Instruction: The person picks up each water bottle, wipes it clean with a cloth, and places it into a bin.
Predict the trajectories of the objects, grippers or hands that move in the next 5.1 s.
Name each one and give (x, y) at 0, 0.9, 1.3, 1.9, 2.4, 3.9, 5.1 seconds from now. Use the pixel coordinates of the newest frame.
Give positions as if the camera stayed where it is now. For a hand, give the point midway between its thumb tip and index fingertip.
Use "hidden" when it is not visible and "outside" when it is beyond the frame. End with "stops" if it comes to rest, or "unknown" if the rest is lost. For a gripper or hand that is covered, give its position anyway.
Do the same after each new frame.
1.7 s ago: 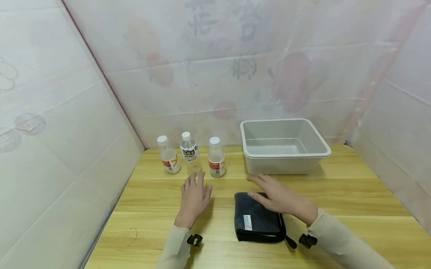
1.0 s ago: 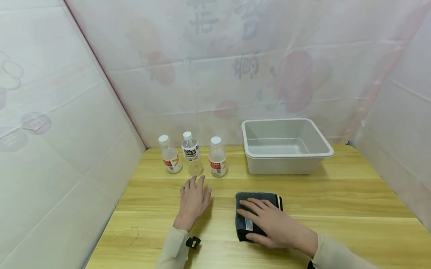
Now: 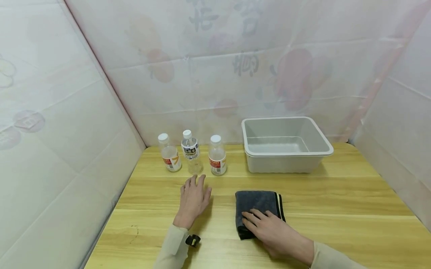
dark gray cloth with black trim: (259, 214) (256, 203) (256, 203) (256, 202) (256, 203) (259, 203) (260, 195)
left hand: (213, 182) (215, 181) (218, 168) (223, 155) (226, 151) (228, 148) (233, 154)
right hand: (255, 231) (256, 199) (255, 193) (253, 191) (247, 201) (254, 191) (260, 181)

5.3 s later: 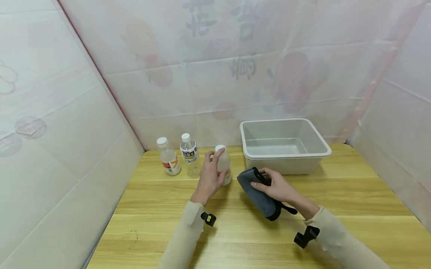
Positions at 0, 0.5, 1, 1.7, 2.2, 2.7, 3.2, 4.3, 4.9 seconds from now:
dark gray cloth with black trim: (259, 194) (262, 183) (255, 172) (247, 169) (241, 171) (239, 172) (239, 173) (237, 177) (238, 177)
clear bottle with red and white label: (223, 165) (224, 169) (225, 172) (224, 176) (222, 178) stops
left hand: (233, 159) (233, 163) (234, 167) (233, 169) (231, 172) stops
right hand: (260, 180) (265, 164) (262, 155) (253, 149) (248, 146) (245, 150) (245, 151) (236, 157) (235, 158)

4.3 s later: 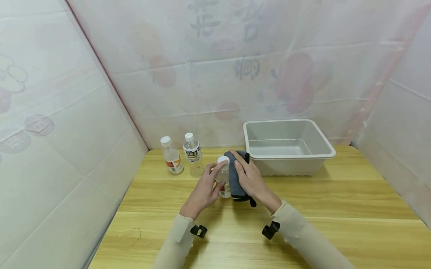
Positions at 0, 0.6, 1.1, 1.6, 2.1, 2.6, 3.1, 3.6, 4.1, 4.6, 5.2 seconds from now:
dark gray cloth with black trim: (240, 176) (241, 177) (241, 179) (242, 181) (243, 186) (244, 189) (244, 191) (244, 193) (245, 195) (246, 198) (248, 197)
right hand: (239, 157) (238, 158) (239, 161) (240, 164) (241, 169) (241, 172) (241, 174) (242, 176) (241, 178) (242, 182) (245, 180)

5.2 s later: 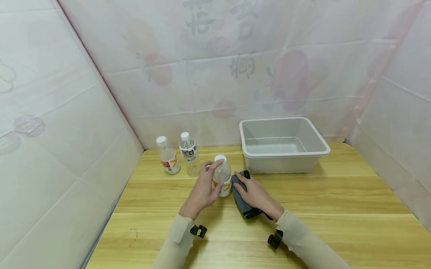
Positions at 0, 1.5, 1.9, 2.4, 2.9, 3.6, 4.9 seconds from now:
dark gray cloth with black trim: (245, 195) (245, 177) (245, 177) (245, 180) (246, 184) (246, 187) (247, 192)
right hand: (241, 179) (241, 159) (239, 159) (239, 162) (241, 167) (241, 171) (241, 175)

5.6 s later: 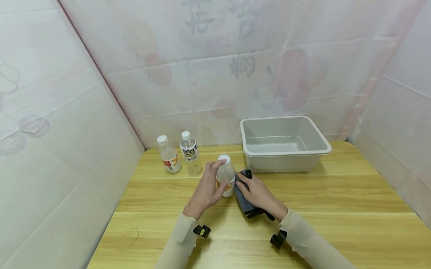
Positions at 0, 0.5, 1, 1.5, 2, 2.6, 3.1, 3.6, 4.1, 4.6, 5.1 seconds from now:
dark gray cloth with black trim: (248, 194) (249, 196) (249, 197) (253, 190) (255, 186) (255, 182) (253, 179) (252, 178) (249, 178) (250, 181) (251, 187)
right hand: (242, 178) (243, 180) (243, 182) (248, 173) (251, 168) (250, 163) (248, 161) (247, 159) (245, 160) (246, 163) (246, 170)

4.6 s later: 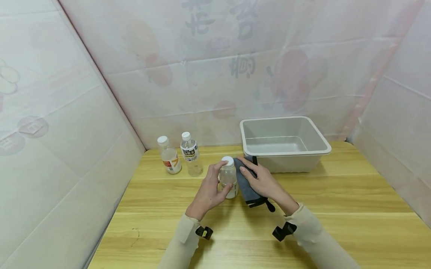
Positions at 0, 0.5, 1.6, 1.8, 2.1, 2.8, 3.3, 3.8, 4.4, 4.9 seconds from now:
dark gray cloth with black trim: (251, 182) (251, 188) (251, 193) (252, 194) (252, 196) (252, 198) (252, 198) (255, 193) (258, 179) (254, 177)
right hand: (246, 163) (246, 170) (246, 176) (246, 177) (246, 179) (247, 182) (247, 182) (251, 176) (252, 160) (248, 159)

